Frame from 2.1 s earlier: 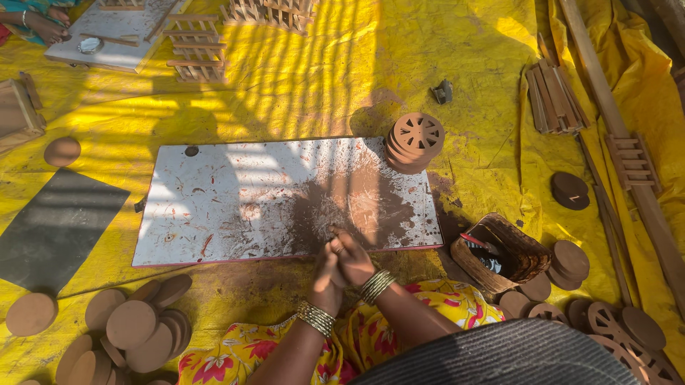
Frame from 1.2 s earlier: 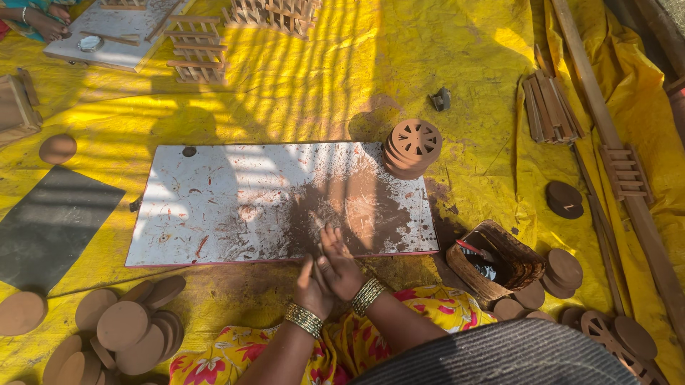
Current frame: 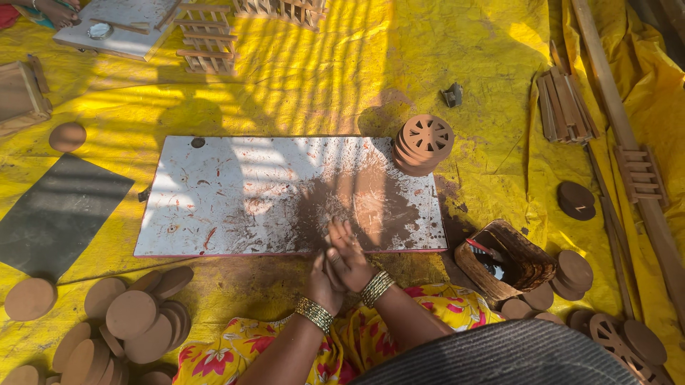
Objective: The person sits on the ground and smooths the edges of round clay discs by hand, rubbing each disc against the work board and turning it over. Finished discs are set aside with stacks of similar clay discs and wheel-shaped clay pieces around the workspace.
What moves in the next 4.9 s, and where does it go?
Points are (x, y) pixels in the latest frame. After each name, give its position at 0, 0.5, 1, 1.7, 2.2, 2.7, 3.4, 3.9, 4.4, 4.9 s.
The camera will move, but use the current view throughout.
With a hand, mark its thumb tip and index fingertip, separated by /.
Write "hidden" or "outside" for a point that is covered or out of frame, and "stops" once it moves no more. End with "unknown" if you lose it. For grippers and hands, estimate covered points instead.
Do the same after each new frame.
plain round brown disc: (333, 274) (325, 253) (325, 258) (324, 267) (313, 263) (315, 256) (317, 256) (318, 255) (312, 255) (312, 249)
small piece of sandpaper: hidden (331, 235) hidden hidden hidden hidden hidden hidden (330, 252) (313, 261)
left hand: (317, 253)/(336, 243) (302, 241)/(326, 233) (310, 241)/(333, 232) (313, 249)/(331, 248) (297, 249)/(315, 242) (291, 244)/(315, 236) (294, 247)/(315, 239) (299, 245)/(317, 235) (297, 240)/(324, 235) (295, 242)/(319, 237)
right hand: (329, 249)/(332, 222) (335, 245)/(330, 232) (339, 262)/(333, 231) (342, 277)/(337, 249) (333, 296)/(331, 256) (351, 264)/(348, 231) (349, 246)/(354, 244) (344, 252)/(345, 248) (337, 256)/(331, 250) (326, 271)/(322, 259)

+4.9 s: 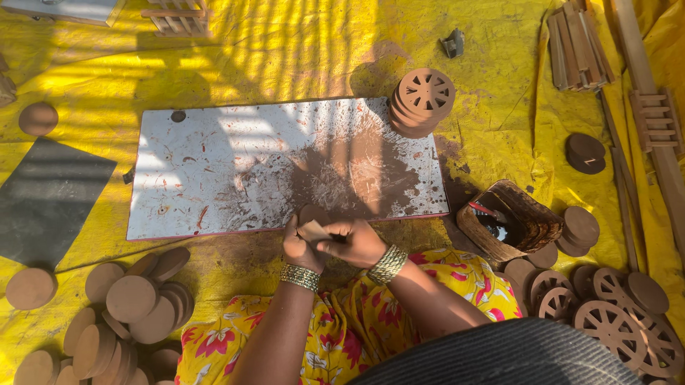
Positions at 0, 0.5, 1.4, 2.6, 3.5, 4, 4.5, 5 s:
plain round brown disc: (311, 219) (310, 222) (313, 222) (322, 214) (158, 305) hidden hidden hidden
small piece of sandpaper: (314, 231) (313, 232) (318, 242) (334, 217) hidden hidden hidden hidden
left hand: (293, 213)/(318, 207) (295, 213)/(315, 206) (306, 213)/(324, 209) (302, 201)/(326, 195) (123, 330)/(129, 296) (166, 295)/(177, 271) (324, 236)/(333, 208) (343, 216)/(341, 205)
right hand: (327, 240)/(323, 229) (332, 235)/(328, 225) (330, 238)/(322, 228) (340, 219)/(336, 212) (368, 202)/(366, 188) (354, 220)/(352, 210) (339, 231)/(337, 223) (361, 201)/(360, 192)

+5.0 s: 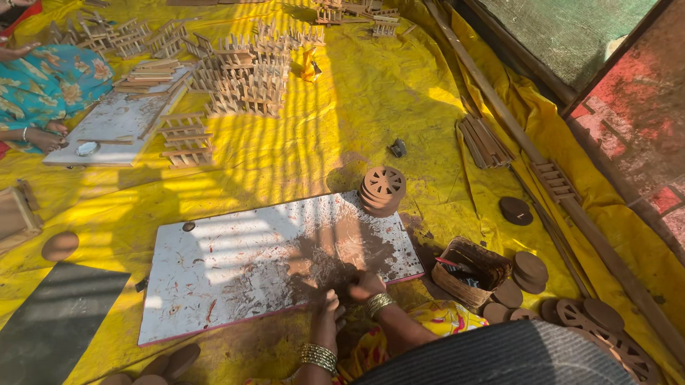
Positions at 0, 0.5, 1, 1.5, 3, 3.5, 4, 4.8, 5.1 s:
small piece of sandpaper: hidden hidden hidden hidden hidden hidden hidden (363, 284) (325, 329)
spoked brown wheel: (384, 181) (384, 181) (385, 184) (393, 219) outside outside outside (312, 315) (321, 310)
stack of spoked brown wheels: (381, 196) (381, 196) (382, 198) (391, 231) (398, 248) stops
left hand: (334, 299)/(331, 291) (357, 326)/(356, 318) (364, 346)/(365, 345) (341, 313)/(339, 306) (349, 350)/(367, 331) outside/(265, 367) outside/(252, 361) (310, 295)/(320, 283) (304, 299)/(324, 293)
right hand: (349, 281)/(347, 274) (401, 201)/(412, 219) (400, 190)/(394, 201) (396, 219)/(383, 218) (372, 347)/(362, 341) (535, 381)/(515, 371) (458, 330)/(439, 325) (361, 295)/(360, 274) (338, 351)/(321, 328)

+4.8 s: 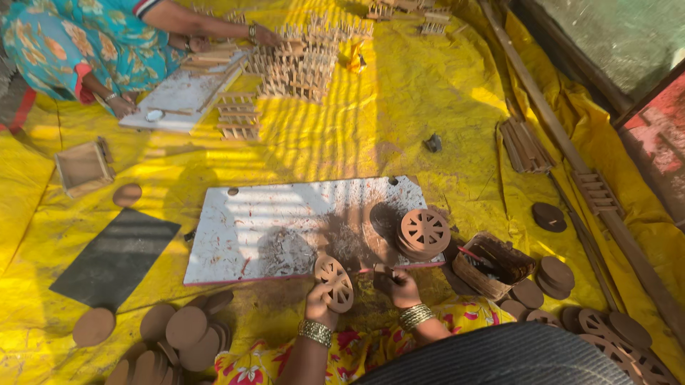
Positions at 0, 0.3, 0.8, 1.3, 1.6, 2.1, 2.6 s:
small piece of sandpaper: (382, 272) (342, 306) (335, 305) (342, 293) (346, 283) (354, 265) (362, 274)
spoked brown wheel: (333, 283) (340, 286) (335, 290) (336, 293) (335, 289) (336, 287) (363, 305)
left hand: (331, 273)/(341, 264) (325, 277)/(344, 274) (316, 279)/(341, 276) (317, 286)/(335, 281) (319, 283)/(338, 283) (341, 302)/(340, 274) (355, 325)/(366, 286)
right hand: (380, 281)/(381, 262) (351, 329)/(337, 304) (348, 320)/(331, 295) (346, 317)/(345, 284) (347, 313)/(332, 286) (367, 276)/(362, 252) (365, 262)/(348, 266)

